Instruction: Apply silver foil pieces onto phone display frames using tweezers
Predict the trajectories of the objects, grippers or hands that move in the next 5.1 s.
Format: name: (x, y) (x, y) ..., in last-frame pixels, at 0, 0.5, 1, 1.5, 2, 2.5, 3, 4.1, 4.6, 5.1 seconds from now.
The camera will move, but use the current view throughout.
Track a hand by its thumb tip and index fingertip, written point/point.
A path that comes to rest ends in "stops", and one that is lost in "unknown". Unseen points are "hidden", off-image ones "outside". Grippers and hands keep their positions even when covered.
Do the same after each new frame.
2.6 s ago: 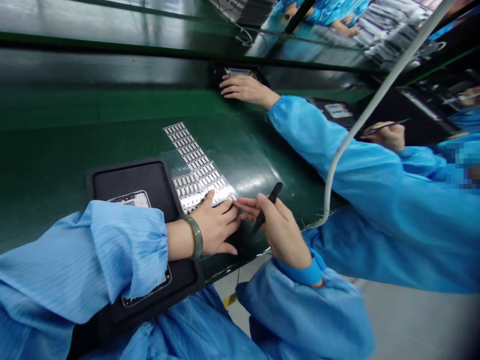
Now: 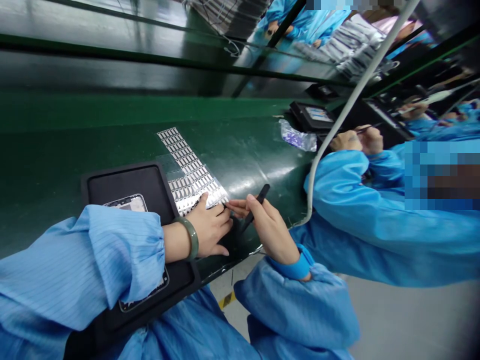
black tweezers: (253, 209) (264, 201) (260, 196) (276, 203) (230, 197) (249, 213) (248, 217) (165, 205) (159, 198) (142, 179)
small silver foil piece: hidden hidden hidden hidden (176, 266) (176, 255) (175, 245) (130, 230) (120, 228) (114, 204)
left hand: (230, 254)/(232, 220) (230, 256)/(231, 227) (232, 255)/(232, 226) (243, 235)/(238, 219) (182, 225)/(183, 220) (182, 258)/(174, 263) (170, 251)/(172, 250) (133, 240)/(137, 236) (116, 246)/(118, 238) (116, 241)/(114, 220)
right hand: (246, 192)/(237, 200) (277, 184)/(262, 194) (244, 191)/(251, 193) (266, 188)/(265, 193) (217, 187)/(220, 188) (241, 203)/(237, 204) (233, 211)/(232, 205) (149, 198)/(159, 201) (135, 200)/(143, 201) (122, 180)/(133, 181)

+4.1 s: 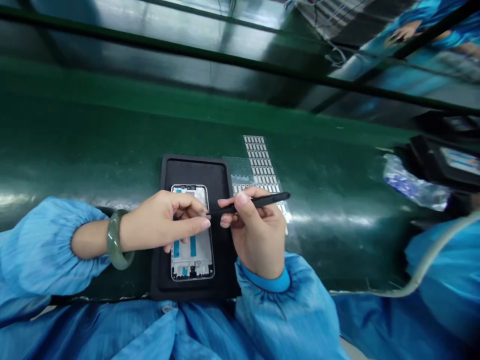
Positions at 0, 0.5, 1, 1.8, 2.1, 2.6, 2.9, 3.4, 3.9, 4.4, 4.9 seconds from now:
black tweezers: (250, 204) (241, 195) (218, 173) (217, 174) stops
small silver foil piece: (208, 214) (197, 209) (187, 187) (184, 185) stops
left hand: (209, 224)/(206, 221) (185, 222)/(184, 216) (179, 218)/(179, 200) (179, 219)/(181, 197) (179, 216)/(186, 194) stops
right hand: (237, 192)/(239, 198) (217, 190)/(220, 193) (201, 169)/(205, 172) (197, 171)/(204, 174) (195, 175)/(202, 175) (198, 170)/(205, 169) (196, 173)/(201, 172) stops

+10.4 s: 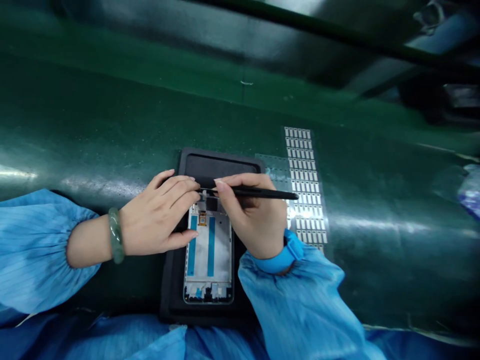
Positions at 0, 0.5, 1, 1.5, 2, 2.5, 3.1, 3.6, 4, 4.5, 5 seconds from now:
black tweezers: (253, 193) (259, 191) outside (412, 290) (379, 273) (355, 263) (380, 267) (355, 260) (350, 258) (367, 267) outside
black foam tray: (216, 237) (216, 237) (216, 237) (210, 231) (160, 68) (152, 14) (161, 0) (161, 0) (161, 0) (161, 0) hidden
phone display frame with blue strips: (209, 245) (209, 245) (209, 245) (204, 237) (148, 57) outside outside outside outside hidden hidden
left hand: (197, 229)/(199, 199) (196, 228)/(202, 200) (196, 222)/(200, 196) (226, 323)/(252, 302) (158, 114)/(153, 100) (152, 68)/(152, 45) (228, 177)/(233, 165) (227, 176)/(232, 164) (228, 176)/(232, 165) (228, 178)/(232, 166) (222, 177)/(227, 163)
right hand: (220, 185)/(225, 184) (228, 182)/(234, 183) (365, 227)/(401, 241) (356, 243)/(380, 255) (333, 244)/(349, 243) (329, 242)/(329, 240) (372, 249)/(352, 245) (342, 242)/(329, 238) (337, 241)/(327, 238) (370, 261)/(343, 249) outside

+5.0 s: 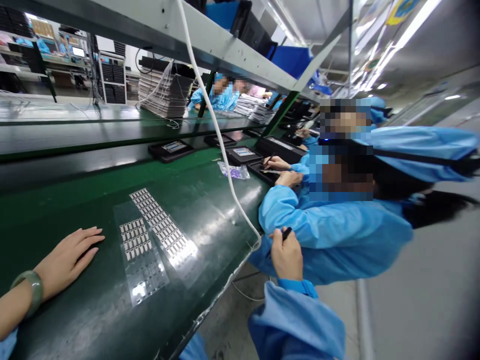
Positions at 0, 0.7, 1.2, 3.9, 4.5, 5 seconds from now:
black tweezers: (283, 237) (135, 351) (136, 329) (133, 337) (135, 345) (139, 343)
right hand: (280, 226)/(273, 225) (115, 357)/(122, 330) (121, 323)/(128, 318) (106, 339)/(116, 326) (101, 350)/(114, 330) (112, 336)/(117, 327)

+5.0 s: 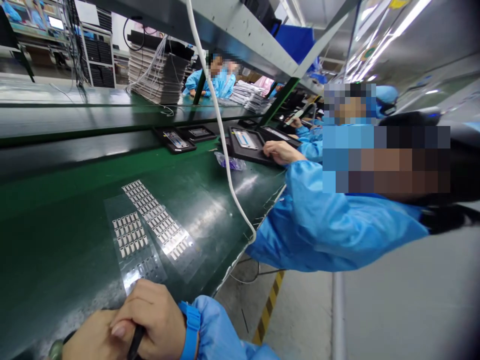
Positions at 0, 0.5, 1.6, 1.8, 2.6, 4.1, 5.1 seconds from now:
black tweezers: (136, 341) (135, 338) (135, 332) (134, 332) (151, 318) (167, 225) (199, 213)
left hand: (137, 331)/(134, 344) (135, 328)/(134, 336) (132, 333)/(135, 338) (132, 334)/(136, 340) (140, 331)/(145, 334) (152, 273)/(155, 256) (148, 176)/(146, 169)
right hand: (106, 339)/(112, 326) (109, 334)/(110, 325) (113, 326)/(114, 323) (114, 324)/(113, 323) (128, 311)/(120, 308) (151, 226)/(157, 226) (189, 205)/(192, 210)

